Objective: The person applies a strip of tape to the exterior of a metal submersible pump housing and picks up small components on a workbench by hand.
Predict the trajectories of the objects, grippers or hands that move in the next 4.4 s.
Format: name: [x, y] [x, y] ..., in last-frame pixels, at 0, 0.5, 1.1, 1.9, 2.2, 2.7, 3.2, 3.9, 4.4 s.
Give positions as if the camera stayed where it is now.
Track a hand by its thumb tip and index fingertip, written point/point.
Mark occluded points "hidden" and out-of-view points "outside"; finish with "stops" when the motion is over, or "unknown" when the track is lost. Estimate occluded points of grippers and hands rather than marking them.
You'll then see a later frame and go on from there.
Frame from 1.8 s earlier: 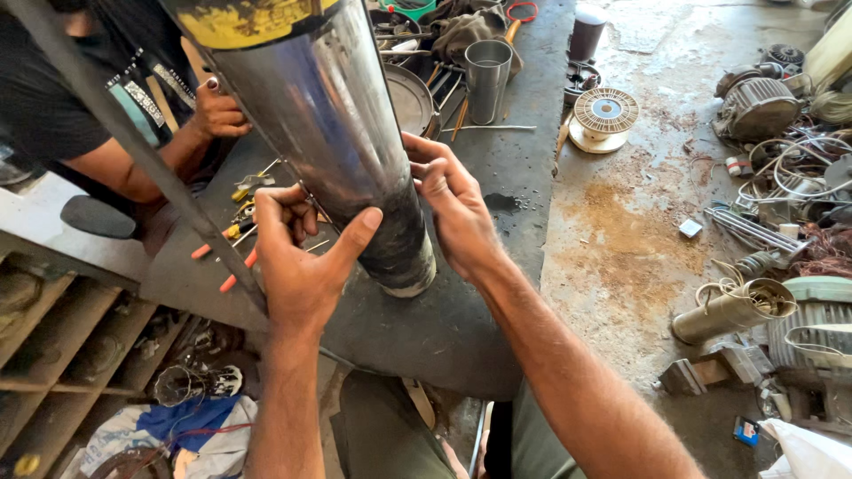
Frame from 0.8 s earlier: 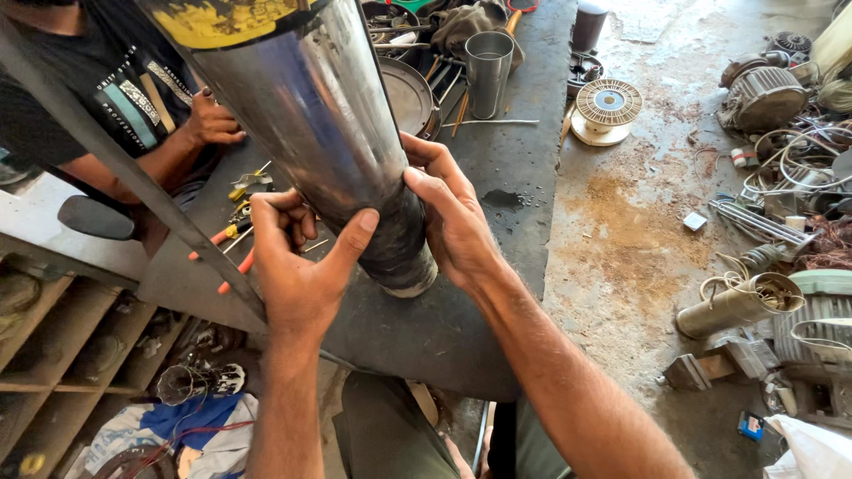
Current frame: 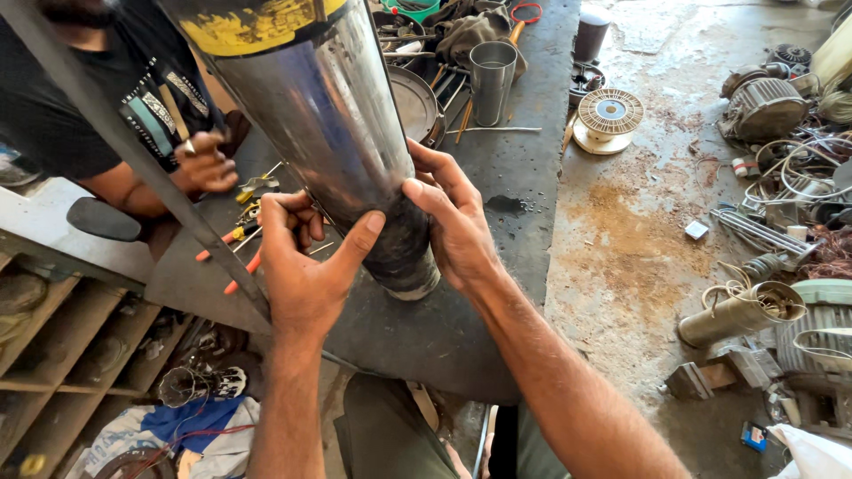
steel submersible pump housing with yellow band: [339, 136] [337, 131] [337, 132] [341, 140] [340, 153] [344, 163] [344, 162] [359, 156] [339, 145]
left hand: [376, 219]/[316, 208] [375, 219]/[316, 206] [376, 220]/[317, 208] [385, 223]/[320, 190] [383, 227]/[316, 166] [378, 232]/[326, 170] [362, 223]/[332, 179] [340, 211]/[339, 166] [356, 189]/[360, 134]
right hand: [413, 185]/[405, 146] [439, 164]/[404, 139] [431, 171]/[404, 141] [440, 175]/[411, 145] [429, 182]/[412, 150] [421, 188]/[414, 152] [393, 209]/[421, 156] [423, 197]/[423, 151] [332, 253]/[423, 151]

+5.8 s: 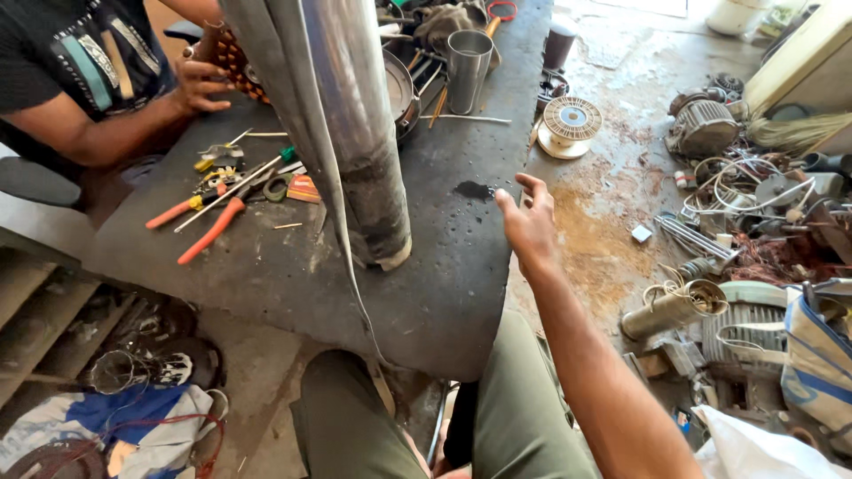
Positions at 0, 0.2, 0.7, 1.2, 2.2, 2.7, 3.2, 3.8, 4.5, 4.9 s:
small dark strip of tape: hidden hidden hidden [453, 398] hidden hidden hidden [455, 429] [473, 423] [471, 436]
left hand: [483, 412]/[468, 398] [486, 430]/[476, 421] [451, 439]/[453, 431] [450, 417]/[450, 397] unknown
right hand: [498, 194]/[521, 174] [510, 185]/[538, 166] [544, 290]/[556, 268] [459, 409]/[460, 404] unknown

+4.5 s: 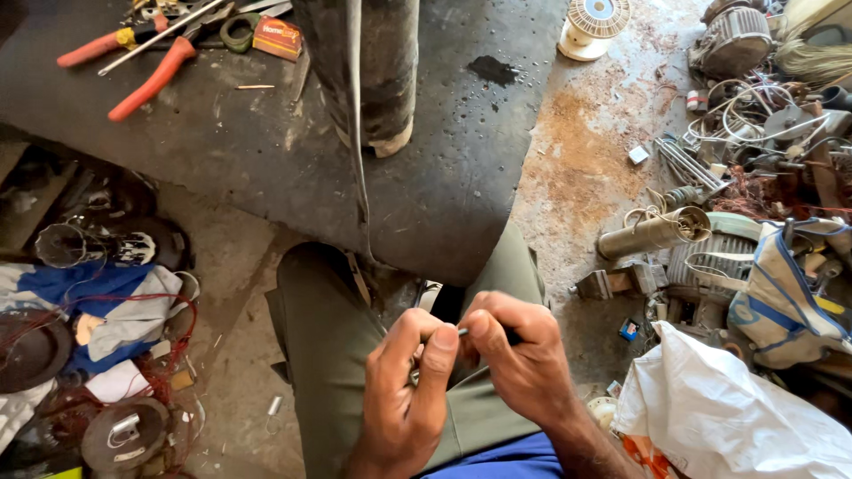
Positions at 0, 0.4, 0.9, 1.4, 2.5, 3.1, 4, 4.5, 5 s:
small dark strip of tape: [461, 331] [456, 345] [457, 326] [454, 319] [464, 324] [469, 327] [457, 310] [464, 301] [511, 260]
left hand: [448, 332]/[448, 350] [436, 326]/[445, 358] [424, 335]/[443, 342] [451, 324]/[447, 320] [464, 336]/[457, 313] [468, 339]/[460, 318] [451, 313]/[442, 302] [464, 306]/[457, 292] [440, 263]/[440, 252]
right hand: [467, 321]/[470, 336] [451, 355]/[450, 328] [470, 336]/[468, 320] [464, 339]/[465, 311] [475, 318]/[480, 320] [476, 323]/[481, 320] [468, 330]/[466, 302] [476, 314]/[474, 298] [533, 252]/[517, 239]

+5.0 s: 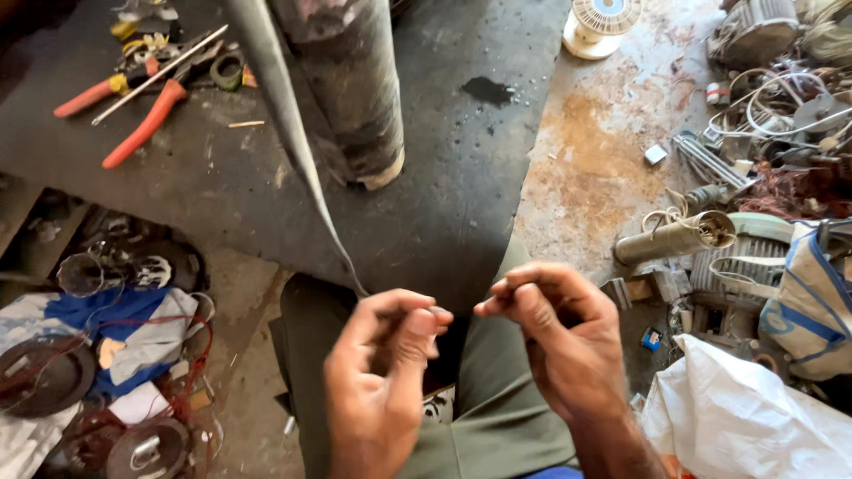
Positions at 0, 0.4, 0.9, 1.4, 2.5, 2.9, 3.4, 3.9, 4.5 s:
steel submersible pump housing with yellow band: [341, 67] [341, 67] outside outside outside outside outside outside outside
small dark strip of tape: [503, 298] [497, 226] [333, 60] [322, 54] [322, 61] [317, 47] [325, 51] hidden hidden
left hand: [422, 311]/[425, 296] [392, 210]/[409, 199] [329, 86]/[214, 17] [306, 67]/[226, 16] [319, 77]/[234, 28] [298, 61]/outside [296, 59]/outside [318, 56]/outside [316, 69]/outside
right hand: [525, 292]/[508, 277] [517, 234]/[499, 210] [361, 73]/[360, 41] [341, 66]/[350, 36] [336, 63]/outside [329, 41]/outside [359, 36]/outside outside [339, 51]/outside

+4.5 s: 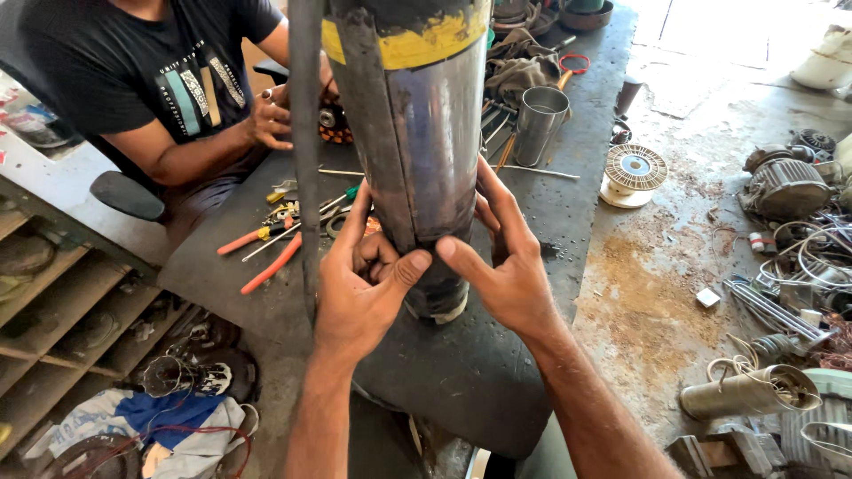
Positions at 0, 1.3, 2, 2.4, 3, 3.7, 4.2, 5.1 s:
right hand: [442, 244]/[479, 158] [474, 223]/[475, 161] [466, 227]/[477, 163] [474, 218]/[476, 163] [451, 245]/[475, 166] [443, 258]/[474, 167] [448, 264]/[476, 169] [455, 273]/[470, 183]

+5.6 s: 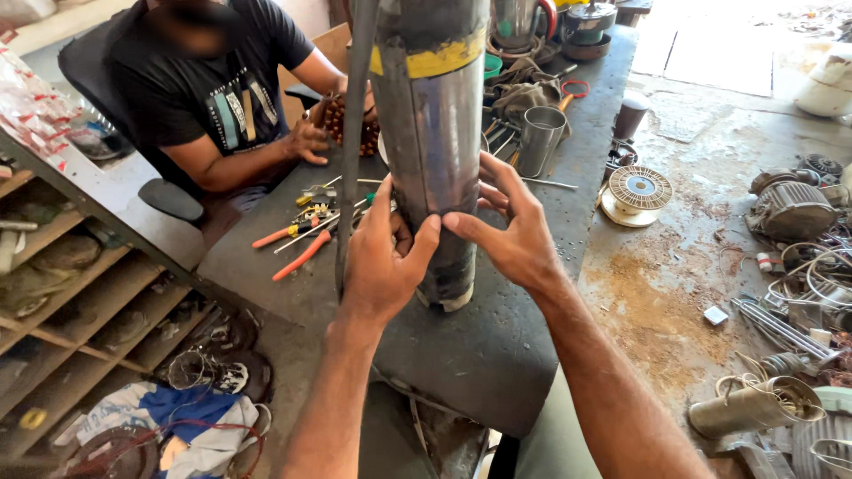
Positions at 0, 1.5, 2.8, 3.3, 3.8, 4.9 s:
left hand: [434, 221]/[394, 169] [444, 218]/[400, 167] [443, 218]/[389, 168] [434, 234]/[380, 173] [436, 250]/[380, 174] [419, 252]/[385, 183]
right hand: [450, 220]/[478, 152] [460, 215]/[481, 151] [478, 196]/[478, 157] [461, 213]/[479, 160] [434, 222]/[473, 159] [428, 219]/[474, 135]

